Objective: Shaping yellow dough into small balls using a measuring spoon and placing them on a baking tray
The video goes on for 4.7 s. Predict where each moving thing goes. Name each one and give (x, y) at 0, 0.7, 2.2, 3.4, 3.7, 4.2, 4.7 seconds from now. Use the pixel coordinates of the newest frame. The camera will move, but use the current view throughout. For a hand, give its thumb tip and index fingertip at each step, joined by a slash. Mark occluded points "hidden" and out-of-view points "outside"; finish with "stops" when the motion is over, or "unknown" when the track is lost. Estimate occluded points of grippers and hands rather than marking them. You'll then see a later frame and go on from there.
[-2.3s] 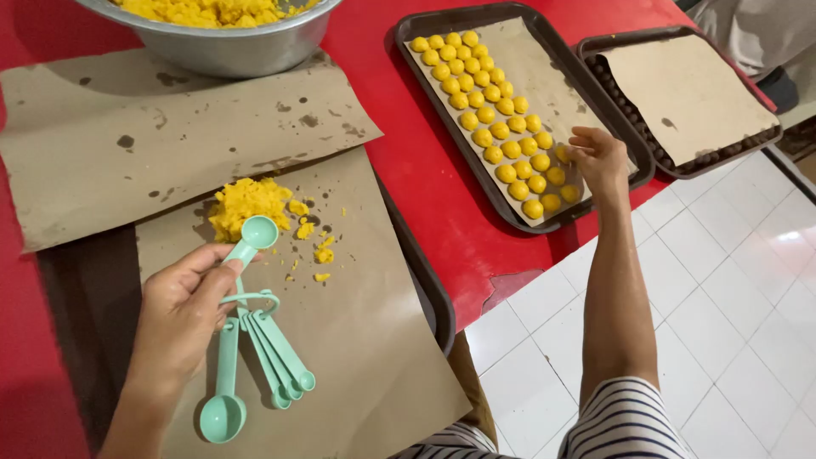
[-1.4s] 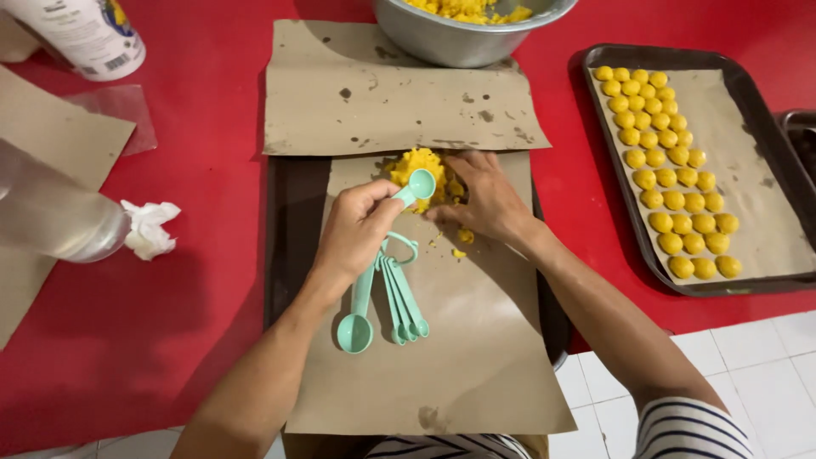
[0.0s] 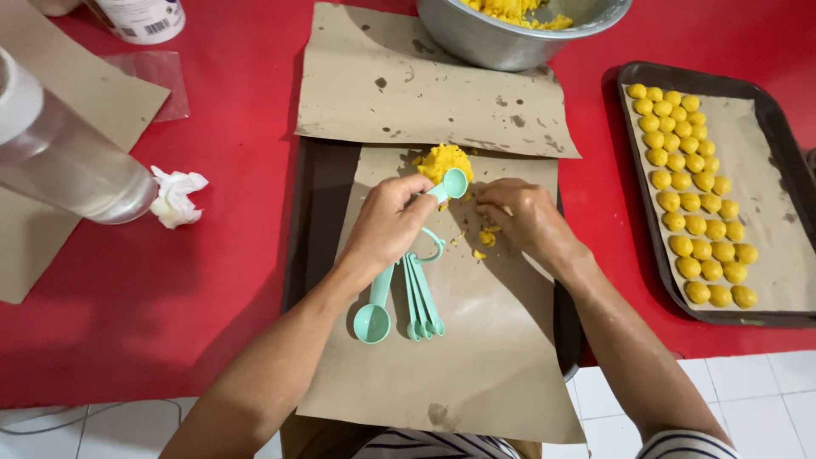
left hand: (432, 202)/(439, 212) (433, 204)/(435, 214) (431, 207)/(437, 218) (433, 198)/(440, 209) (433, 198)/(441, 206) (442, 206)/(451, 214) (451, 208)/(461, 217)
right hand: (479, 211)/(476, 200) (487, 216)/(478, 200) (462, 202)/(456, 172) (466, 188)/(472, 145) (464, 186)/(452, 178) (468, 189)/(469, 176) (487, 178)/(460, 164)

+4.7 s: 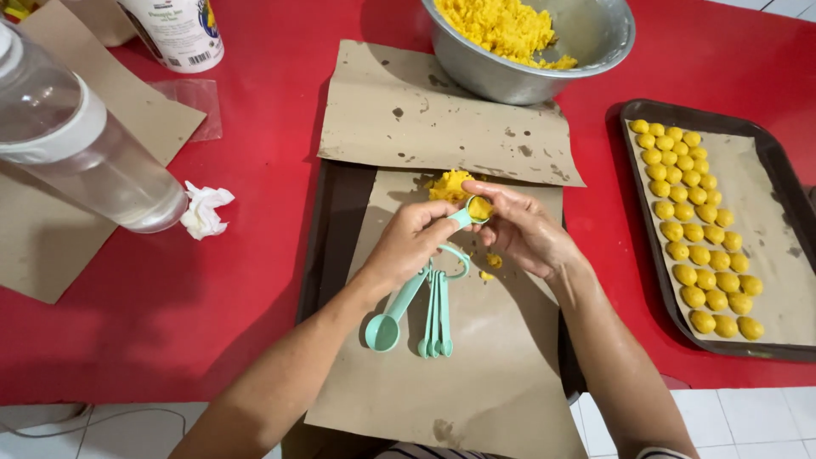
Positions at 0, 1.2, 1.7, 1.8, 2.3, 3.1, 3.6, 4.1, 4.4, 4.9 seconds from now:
mint green measuring spoon set: (426, 275) (419, 276) (418, 277) (418, 277) (416, 278) (425, 273) (418, 269) (415, 263) stops
yellow dough ball: (479, 208) (471, 216) (471, 209) (471, 209) (617, 241) (797, 281) (758, 297) stops
left hand: (459, 224)/(468, 232) (452, 228)/(457, 236) (449, 231)/(452, 240) (451, 232)/(453, 243) (441, 228)/(449, 230) (443, 219)/(453, 228) (434, 218)/(441, 218) (436, 205)/(443, 206) (438, 203)/(445, 209) (435, 207)/(440, 217)
right hand: (493, 198)/(467, 185) (473, 207)/(457, 197) (464, 223)/(461, 195) (463, 223)/(460, 198) (463, 215)/(454, 200) (794, 280)/(797, 272) (750, 300)/(765, 284) (497, 222)/(505, 188) (448, 210)/(459, 182) (470, 212)/(464, 196)

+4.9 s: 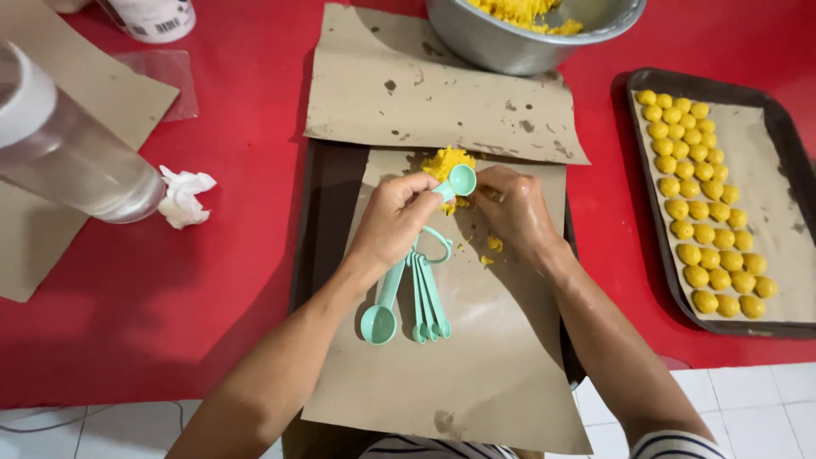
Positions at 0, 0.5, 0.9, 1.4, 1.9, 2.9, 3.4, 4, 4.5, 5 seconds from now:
yellow dough ball: hidden (494, 192) (475, 194) (474, 196) (471, 195) (470, 191) (469, 188) hidden hidden (475, 205)
left hand: (437, 197)/(443, 207) (443, 205)/(447, 218) (446, 209)/(451, 221) (450, 211)/(459, 219) (457, 211)/(466, 218) (447, 202)/(455, 207) (453, 204)/(459, 211) (449, 205)/(456, 210) (451, 219)/(463, 226) (458, 210)/(467, 215)
right hand: (473, 198)/(466, 181) (495, 206)/(490, 181) (480, 203)/(473, 177) (501, 191)/(489, 181) (475, 200)/(472, 180) (490, 215)/(461, 161) (495, 213)/(490, 142) (466, 228)/(452, 179) (474, 234)/(454, 201) (488, 213)/(460, 176)

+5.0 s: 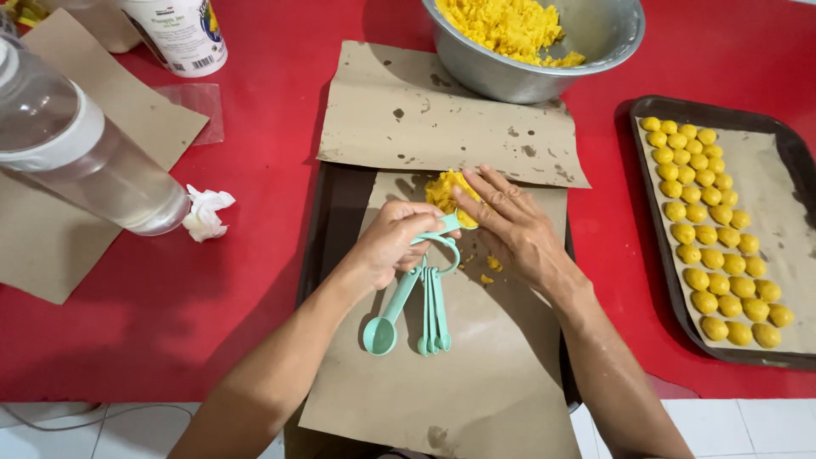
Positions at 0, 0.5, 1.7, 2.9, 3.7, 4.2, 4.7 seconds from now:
yellow dough ball: (467, 218) (471, 217) hidden outside (776, 317) stops
left hand: (449, 222)/(459, 227) (449, 218)/(454, 223) (422, 227)/(430, 227) (432, 224)/(438, 230) (440, 222)/(444, 218) (431, 209)/(436, 214) (437, 215)/(442, 223)
right hand: (481, 227)/(451, 191) (491, 235)/(469, 181) (446, 238)/(447, 213) (786, 330)/(792, 311) (747, 274)/(776, 252) (446, 235)/(474, 178) (471, 211)/(470, 198)

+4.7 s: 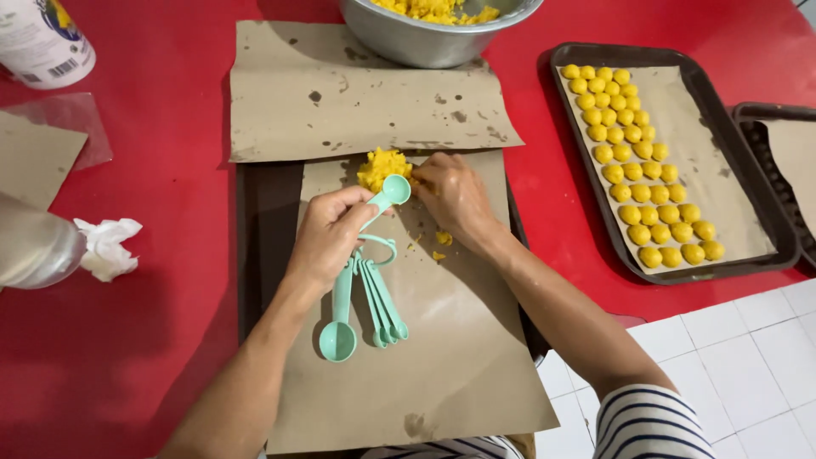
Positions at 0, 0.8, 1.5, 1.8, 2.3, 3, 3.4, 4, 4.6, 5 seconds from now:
yellow dough ball: hidden (429, 195) (430, 183) (400, 193) (399, 196) (403, 197) (401, 196) (392, 182) (402, 190) (403, 185)
left hand: (377, 207)/(384, 214) (372, 201)/(380, 206) (376, 209)/(385, 217) (375, 212)/(380, 224) (383, 215)/(392, 223) (391, 215)/(401, 223) (389, 216)/(399, 222) (379, 200)/(389, 206) (388, 211)/(398, 216) (386, 211)/(396, 216)
right hand: (415, 192)/(412, 179) (431, 196)/(422, 190) (431, 194)/(427, 171) (410, 201)/(381, 176) (410, 202)/(401, 193) (412, 195)/(399, 189) (408, 196)/(399, 189) (414, 198)/(403, 166) (417, 190)/(416, 181) (428, 189)/(425, 174)

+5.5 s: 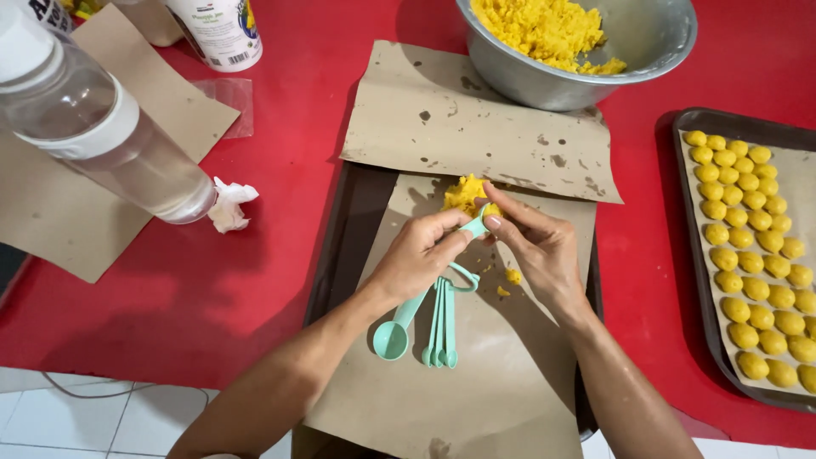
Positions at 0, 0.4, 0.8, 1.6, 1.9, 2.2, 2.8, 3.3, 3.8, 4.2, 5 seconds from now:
yellow dough ball: (491, 213) (498, 234) (496, 240) (493, 222) (493, 224) (494, 223) (497, 214) (499, 207) (594, 201) outside outside
left hand: (472, 235)/(480, 245) (475, 247)/(482, 257) (470, 250)/(477, 261) (474, 238)/(484, 248) (477, 233)/(488, 239) (472, 244)/(475, 258) (447, 237)/(452, 241) (458, 236)/(464, 234) (447, 237)/(454, 228) (446, 235)/(454, 240) (446, 233)/(453, 235)
right hand: (490, 222)/(490, 185) (499, 217)/(480, 211) (498, 217)/(476, 216) (488, 228)/(474, 207) (501, 216)/(475, 204) (484, 235)/(478, 209) (466, 243)/(469, 218) (502, 204)/(494, 187) (601, 199)/(592, 173) outside outside

